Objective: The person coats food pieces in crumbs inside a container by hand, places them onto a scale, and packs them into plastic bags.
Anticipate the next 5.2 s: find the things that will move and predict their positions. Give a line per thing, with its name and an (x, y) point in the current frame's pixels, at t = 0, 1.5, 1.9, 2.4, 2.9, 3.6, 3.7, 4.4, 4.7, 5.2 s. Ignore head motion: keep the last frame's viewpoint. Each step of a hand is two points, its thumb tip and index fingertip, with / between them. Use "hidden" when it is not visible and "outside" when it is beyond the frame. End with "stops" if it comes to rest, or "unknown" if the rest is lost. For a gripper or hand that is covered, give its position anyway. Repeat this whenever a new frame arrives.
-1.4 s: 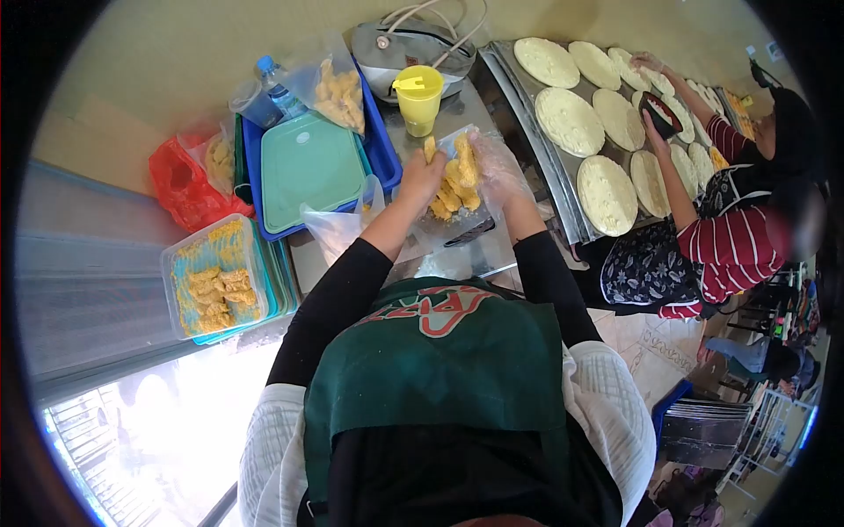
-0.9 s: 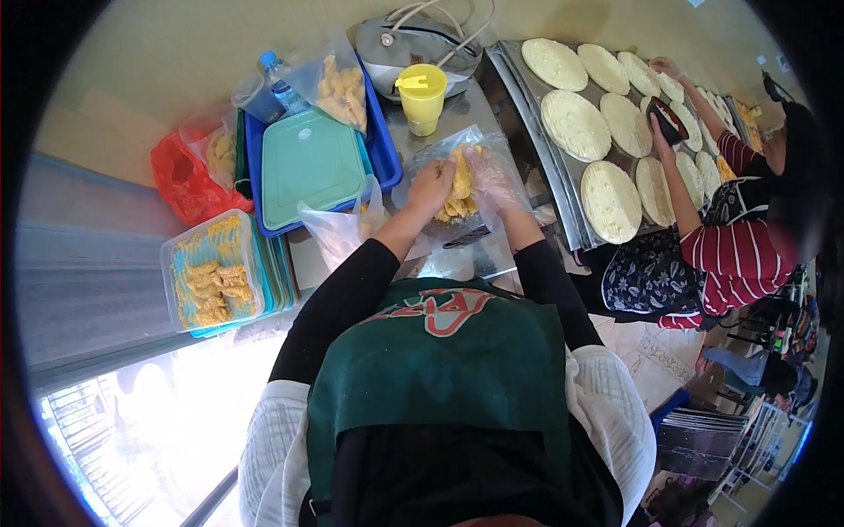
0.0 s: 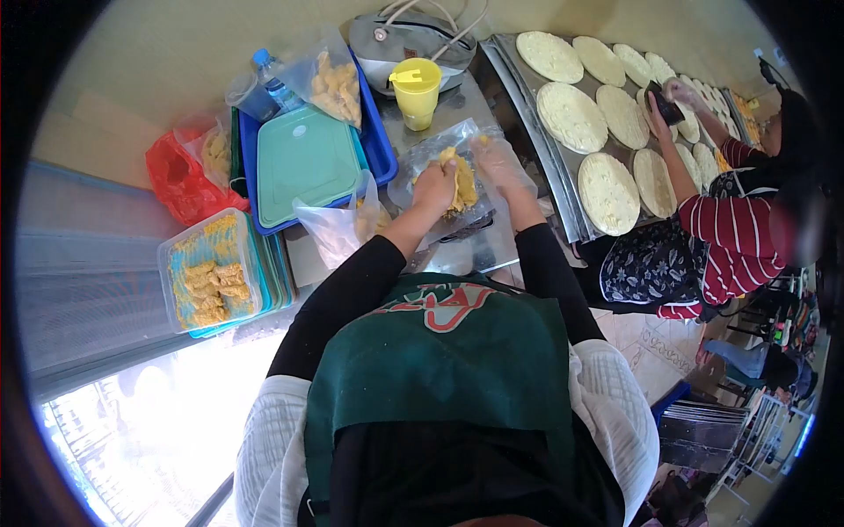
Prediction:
left hand: (453, 157)/(441, 169) (351, 283)/(346, 266) (299, 292)/(293, 280) (314, 280)/(308, 266) (324, 272)/(319, 260) (324, 282)/(320, 270) (322, 283)/(318, 271) (316, 287)/(314, 277) (318, 289)/(315, 280) (321, 297)/(318, 286)
right hand: (468, 139)/(478, 147) (463, 138)/(471, 130) (382, 168)/(392, 171) (481, 132)/(476, 138) (534, 215)/(531, 215) (513, 198)/(514, 198) (516, 201)/(516, 204) (490, 217)/(487, 218) (488, 209)/(487, 210) (489, 206)/(489, 205)

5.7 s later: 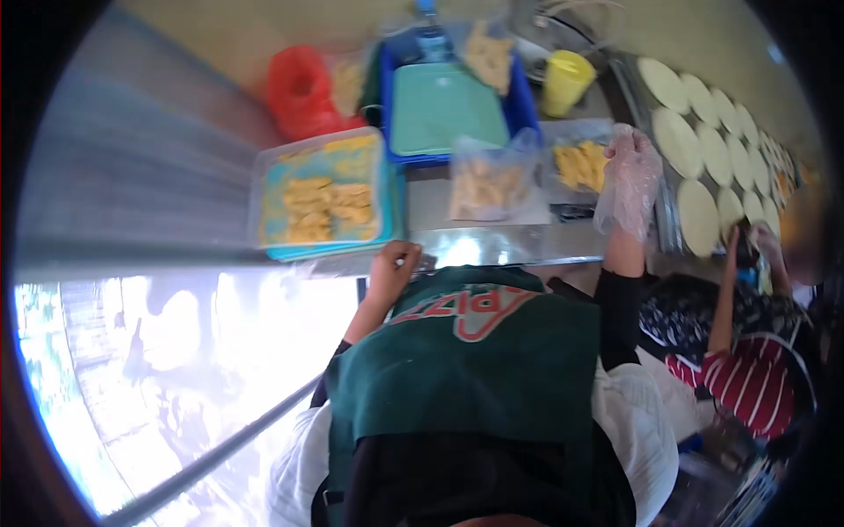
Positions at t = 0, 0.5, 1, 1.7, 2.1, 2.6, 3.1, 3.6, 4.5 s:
breaded food strip: hidden hidden hidden hidden (285, 197) (296, 183) (275, 178) (411, 105) (567, 142)
left hand: (417, 250)/(414, 252) (336, 341)/(315, 327) (329, 333)/(316, 326) (253, 245)/(250, 242) (255, 241)/(256, 233) (259, 241)/(260, 233) (256, 240)/(259, 233) (261, 244)/(261, 234) (268, 251)/(265, 239)
right hand: (620, 131)/(614, 138) (342, 201)/(342, 193) (297, 201)/(305, 189) (301, 203)/(309, 191) (288, 205)/(300, 191) (288, 185)/(299, 175) (270, 192)/(283, 190) (411, 86)/(396, 86) (572, 134)/(570, 127)

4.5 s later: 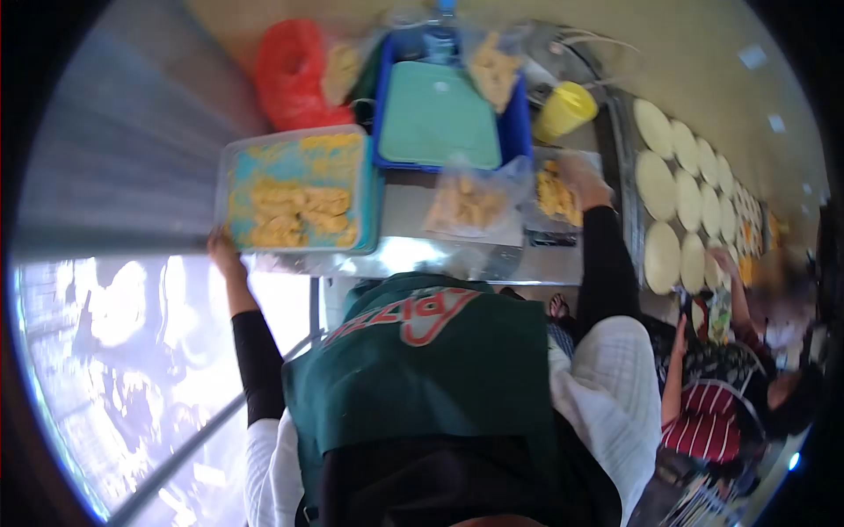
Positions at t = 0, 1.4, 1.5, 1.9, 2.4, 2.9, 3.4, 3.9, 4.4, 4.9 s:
right hand: (562, 165)/(561, 157) (240, 209)/(260, 196) (223, 210)/(252, 201) (231, 207)/(257, 194) (253, 166)/(269, 160) (303, 192)/(315, 182) (265, 181)/(264, 170) (261, 182)/(276, 175) (239, 183)/(260, 182) (236, 182)/(256, 181)

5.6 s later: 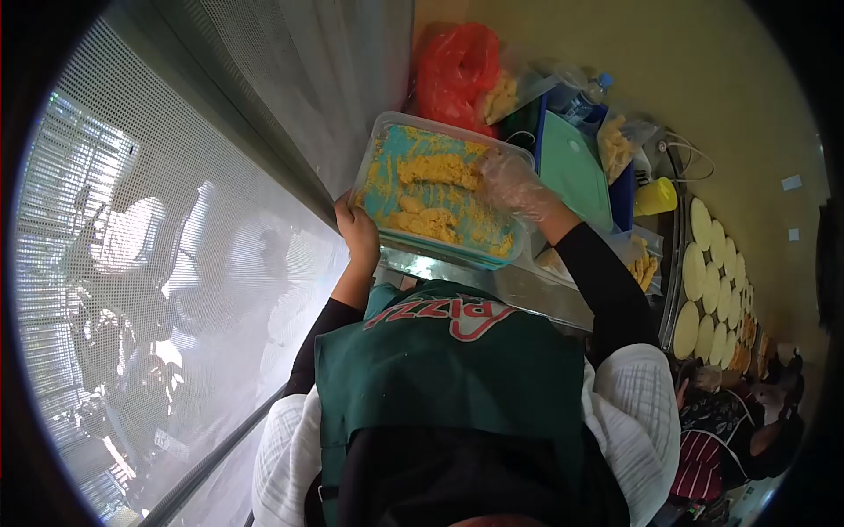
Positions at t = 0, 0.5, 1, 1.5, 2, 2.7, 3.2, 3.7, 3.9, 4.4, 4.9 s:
short breaded food piece: hidden hidden hidden hidden (478, 174) (452, 143) (482, 149) (556, 139) (526, 131) (484, 136) (498, 154)
long breaded food strip: hidden hidden hidden hidden (458, 175) (452, 168) (454, 176) (507, 178) (502, 183) (471, 176) (464, 183)
flat breaded food strip: hidden hidden hidden hidden hidden (421, 158) (447, 171) (507, 187) (500, 181) (456, 179) (433, 171)
left hand: (352, 208)/(351, 192) (351, 205)/(352, 192) (352, 206)/(352, 192) (352, 207)/(350, 192) (363, 195)/(334, 182) (457, 180)/(451, 172) (462, 186)/(459, 180) (523, 197)/(513, 185) (525, 198)/(512, 187) (476, 206)/(457, 197) (456, 191)/(443, 180)
right hand: (480, 190)/(486, 169) (470, 176)/(476, 172) (467, 189)/(466, 178) (460, 182)/(459, 170) (477, 148)/(467, 148) (491, 169)/(475, 151) (499, 172)/(496, 162) (566, 161)/(554, 158) (531, 143)/(519, 147) (490, 152)/(487, 152) (506, 175)/(500, 169)

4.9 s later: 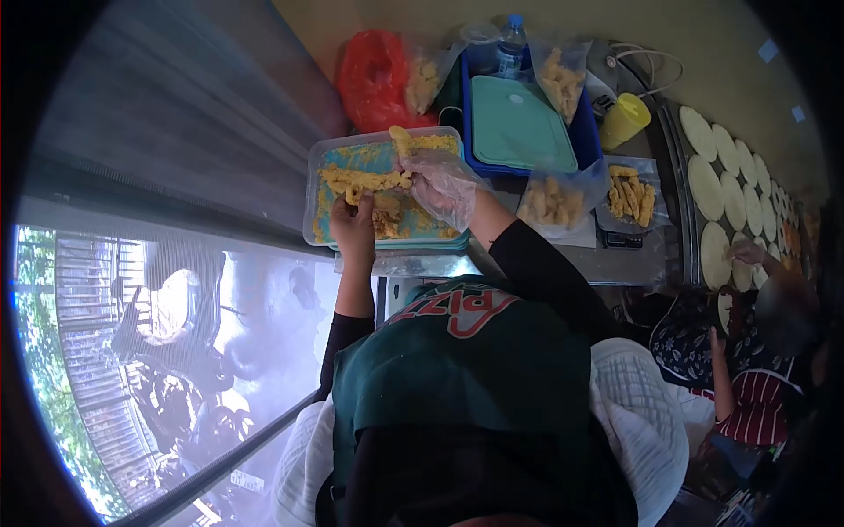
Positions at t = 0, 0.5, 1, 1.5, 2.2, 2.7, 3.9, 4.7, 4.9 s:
short breaded food piece: (401, 142) (671, 126) (646, 148) (627, 170) stops
long breaded food strip: (378, 180) (635, 137) (635, 171) hidden hidden hidden hidden hidden hidden
flat breaded food strip: (343, 182) (358, 182) (384, 198) (400, 215) (478, 198) (598, 209) hidden hidden hidden
left hand: (367, 191)/(358, 186) (366, 189)/(357, 183) (400, 201)/(381, 196) (416, 219)/(395, 215) (474, 202)/(457, 197) (591, 214)/(576, 188) (451, 213)/(442, 202) (335, 298)/(295, 274) (350, 309)/(321, 297)
right hand: (405, 159)/(402, 156) (662, 148)/(656, 137) (647, 161)/(648, 161) (642, 175)/(638, 165) (657, 160)/(654, 152) (615, 216)/(603, 205) (681, 187)/(679, 192) (409, 193)/(407, 174) (369, 185)/(372, 172)

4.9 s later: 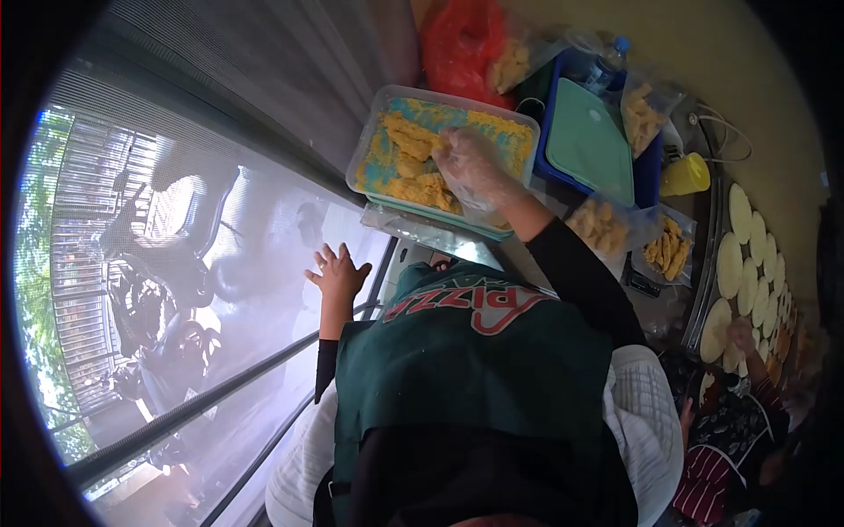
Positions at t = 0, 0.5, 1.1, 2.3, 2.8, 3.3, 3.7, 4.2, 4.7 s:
chunky breaded food piece: (410, 136) (397, 132) (418, 131) (419, 124) (440, 114) (433, 120) (428, 122) (429, 126) (455, 127)
left hand: (369, 268)/(341, 246) (345, 172)/(339, 169) (361, 153)/(361, 151) (357, 153)/(362, 152) (356, 155)/(362, 154) (354, 155)/(360, 154) (354, 155)/(359, 154) (354, 154)/(357, 155) (358, 148)/(345, 139)
right hand: (440, 150)/(445, 137) (398, 146)/(410, 142) (419, 137)/(421, 126) (413, 129)/(436, 120) (443, 132)/(455, 108) (438, 135)/(448, 115) (430, 136)/(448, 125) (427, 143)/(442, 135) (453, 95)/(443, 115)

